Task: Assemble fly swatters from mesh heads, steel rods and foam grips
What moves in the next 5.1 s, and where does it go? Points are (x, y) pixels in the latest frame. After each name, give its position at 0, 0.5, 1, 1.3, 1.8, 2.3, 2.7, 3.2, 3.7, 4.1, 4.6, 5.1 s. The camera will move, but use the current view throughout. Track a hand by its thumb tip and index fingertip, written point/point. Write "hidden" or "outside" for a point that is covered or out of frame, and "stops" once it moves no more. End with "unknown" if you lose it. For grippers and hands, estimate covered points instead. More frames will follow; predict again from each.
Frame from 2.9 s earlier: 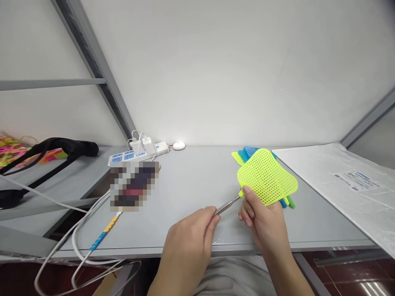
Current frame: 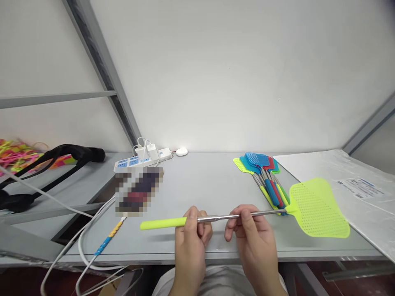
lime mesh swatter head: (318, 209) (336, 203) outside outside outside outside outside outside (377, 192) (378, 223) (337, 214) (331, 234)
telescopic steel rod: (236, 216) (236, 213) (228, 203) (297, 215) (299, 218) (243, 216) (242, 205) (231, 202) (224, 208) (218, 219) (199, 218) (209, 227)
lime foam grip: (164, 223) (147, 225) (108, 209) (158, 218) (131, 217) (90, 217) (104, 211) (112, 203) (93, 219) (90, 210) (98, 215) (114, 218)
left hand: (194, 206)/(199, 233) (188, 204)/(188, 233) (143, 196)/(138, 219) (189, 202)/(194, 227) (163, 200)/(173, 227) (172, 206)/(188, 219) (157, 199)/(174, 207) (163, 192)/(167, 206) (162, 200)/(176, 212) (152, 203)/(165, 217) (144, 204)/(153, 221) (178, 214)/(201, 226)
right hand: (245, 208)/(236, 211) (268, 205)/(256, 209) (351, 189)/(334, 194) (272, 203)/(258, 210) (275, 207)/(263, 216) (267, 209)/(255, 215) (310, 196)/(298, 199) (320, 194)/(308, 199) (293, 196)/(281, 199) (331, 201)/(307, 193) (323, 211)/(285, 187) (304, 220)/(280, 195)

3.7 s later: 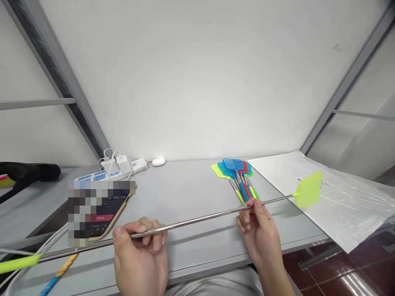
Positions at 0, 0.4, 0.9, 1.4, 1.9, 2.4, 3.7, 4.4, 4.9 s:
lime mesh swatter head: (309, 190) (309, 216) (285, 212) (282, 230) (274, 225) (292, 236) (248, 148) (224, 165) (153, 179)
telescopic steel rod: (194, 220) (188, 233) (166, 236) (178, 244) (202, 238) (229, 237) (252, 171) (232, 177) (188, 178)
lime foam grip: (19, 263) (13, 252) (22, 258) (47, 257) (117, 253) (167, 242) (257, 197) hidden hidden
bunch of colourful fly swatters: (238, 178) (238, 178) (238, 178) (238, 178) (238, 178) (238, 178) (238, 178) (231, 182) (183, 181)
left hand: (125, 222)/(141, 234) (113, 227)/(129, 241) (102, 230)/(114, 249) (143, 235)/(168, 245) (191, 225)/(205, 217) (143, 226)/(157, 229) (234, 234)/(237, 240) (224, 202)/(221, 171) (188, 184)/(186, 175)
right hand: (257, 199)/(249, 203) (286, 200)/(268, 195) (280, 210)/(251, 191) (267, 220)/(246, 200) (258, 214)/(239, 197) (277, 218)/(256, 201) (245, 183)/(250, 176) (229, 188)/(231, 182) (196, 187)/(188, 180)

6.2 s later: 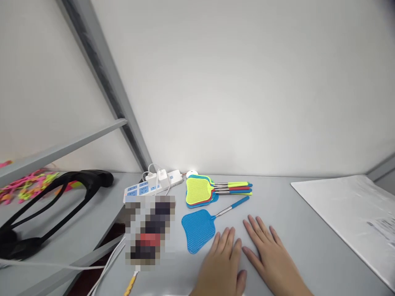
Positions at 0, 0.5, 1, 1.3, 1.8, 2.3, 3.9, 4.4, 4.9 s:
blue mesh swatter head: (198, 229) (198, 223) (208, 232) (212, 239) (216, 248) (180, 253) (179, 236) stops
telescopic steel rod: (223, 211) (224, 210) (235, 228) (239, 230) (244, 242) (255, 214) (263, 228) (247, 217) (226, 204)
blue foam grip: (241, 201) (243, 201) (270, 219) (272, 220) (276, 234) (293, 211) hidden (265, 238) (268, 210)
left hand: (242, 273)/(244, 242) (222, 238)/(217, 218) (223, 247)/(228, 236) (205, 236)/(195, 221) (210, 234)/(207, 229) (168, 257)/(165, 246) (264, 232)/(254, 227) (259, 257)/(263, 258) (224, 190)/(230, 208)
right hand: (246, 249)/(243, 222) (249, 252)/(243, 226) (243, 227)/(241, 227) (244, 232)/(241, 227) (239, 246)/(239, 248) (253, 215)/(252, 222) (262, 226)/(271, 241) (266, 244)/(274, 251) (272, 210)/(267, 209)

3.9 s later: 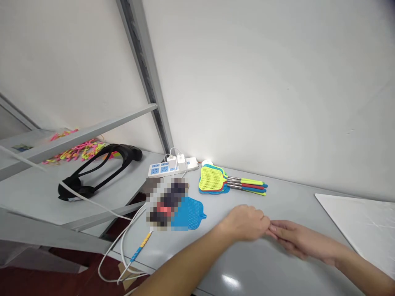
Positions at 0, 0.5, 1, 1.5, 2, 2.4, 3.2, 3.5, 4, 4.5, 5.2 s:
lime mesh swatter head: (211, 179) (211, 179) (211, 179) (211, 179) (211, 179) (211, 179) (211, 179) (212, 177) (210, 226) (193, 241) (206, 229)
telescopic steel rod: (234, 180) (234, 180) (234, 180) (234, 180) (234, 180) (234, 180) (234, 180) (232, 180) (245, 193) (268, 214) (237, 252)
lime foam grip: (252, 182) (252, 182) (252, 182) (252, 182) (252, 182) (252, 182) (257, 182) (259, 183) (280, 196) (316, 219) (262, 230)
telescopic steel rod: (269, 227) (253, 212) (234, 194) (227, 188) (229, 182) (246, 196) (247, 210) (241, 204) stops
blue foam grip: hidden (268, 235) (278, 212) (256, 197) (256, 197) (247, 207) (245, 214) (235, 218) stops
left hand: (269, 231)/(259, 224) (258, 250)/(262, 253) (235, 182)/(237, 199) (226, 178)/(232, 185) (233, 189)/(240, 193) (234, 201)/(243, 203) (240, 215)/(243, 209) (228, 214)/(232, 209) (194, 226)/(198, 215) (183, 228)/(190, 228) (198, 255)/(203, 241)
right hand: (268, 224)/(275, 240) (269, 242)/(276, 251) (283, 213)/(277, 211) (248, 214)/(244, 224) (242, 223)/(239, 220) (257, 212)/(251, 208) (240, 179)/(237, 179) (232, 179)/(232, 181) (235, 226)/(244, 243) (262, 220)/(253, 211) (238, 244)/(212, 232)

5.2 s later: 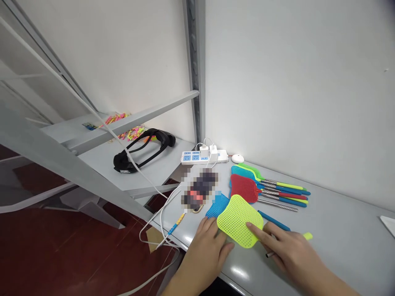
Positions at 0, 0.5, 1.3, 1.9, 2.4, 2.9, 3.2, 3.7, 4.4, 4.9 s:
lime mesh swatter head: (240, 220) (220, 217) (218, 210) (214, 205) stops
telescopic steel rod: (275, 252) (241, 240) (240, 226) (340, 235) (364, 236) outside (305, 230) (328, 239) (323, 240) (281, 230)
lime foam grip: (305, 237) (278, 234) (281, 235) (297, 255) (341, 275) (309, 227) (285, 220) (274, 210) (290, 234) (288, 244)
telescopic steel rod: (278, 206) (278, 206) (278, 206) (278, 206) (278, 206) (278, 206) (278, 206) (278, 206) (258, 216) (264, 217)
blue foam grip: (274, 221) (274, 221) (274, 221) (274, 221) (274, 221) (274, 221) (274, 221) (274, 221) (286, 238) (285, 249)
left hand: (230, 243)/(235, 231) (214, 246)/(216, 238) (224, 228)/(221, 215) (300, 262)/(298, 244) (324, 261)/(305, 273) (300, 233)/(302, 243) (286, 220)/(287, 219) (271, 226)/(273, 209) (283, 243)/(285, 233) (274, 248)/(283, 236)
right hand: (275, 244)/(248, 225) (250, 236)/(227, 221) (242, 222)/(239, 224) (317, 215)/(307, 238) (340, 206)/(341, 228) outside/(393, 209) (291, 225)/(282, 222) (281, 215)/(276, 213) (307, 216)/(312, 229) (280, 219)/(268, 215)

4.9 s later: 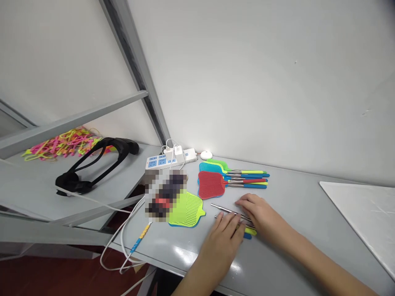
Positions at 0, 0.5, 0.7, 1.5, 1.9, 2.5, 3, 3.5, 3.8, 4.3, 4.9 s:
lime foam grip: (248, 231) (244, 228) (239, 218) stops
telescopic steel rod: (228, 210) (237, 217) (235, 210) stops
blue foam grip: (246, 236) (242, 233) (237, 223) stops
red mesh swatter head: (211, 185) (211, 185) (211, 185) (211, 184) (215, 181) (212, 248) (199, 241) (188, 216) (186, 212) stops
steel rod with red grip: (248, 181) (248, 181) (248, 181) (241, 182) (239, 181) (298, 239) (259, 234) (231, 205) (228, 197) (222, 212) (296, 249)
left hand: (240, 237)/(246, 224) (238, 233)/(240, 219) (235, 231)/(240, 218) (237, 222)/(243, 211) (240, 227)/(245, 213) (196, 247)/(200, 245) (174, 239)/(185, 233) (167, 252)/(171, 235) (184, 243)/(191, 225) (215, 238)/(211, 212) (294, 261)/(279, 284)
right hand: (242, 208)/(234, 207) (262, 224)/(250, 222) (272, 229)/(261, 221) (248, 187)/(246, 188) (236, 181)/(233, 183) (254, 257)/(240, 247) (245, 231)/(229, 216) (212, 217)/(197, 213) (211, 210)/(195, 209) (219, 209)/(207, 210) (291, 214)/(297, 232)

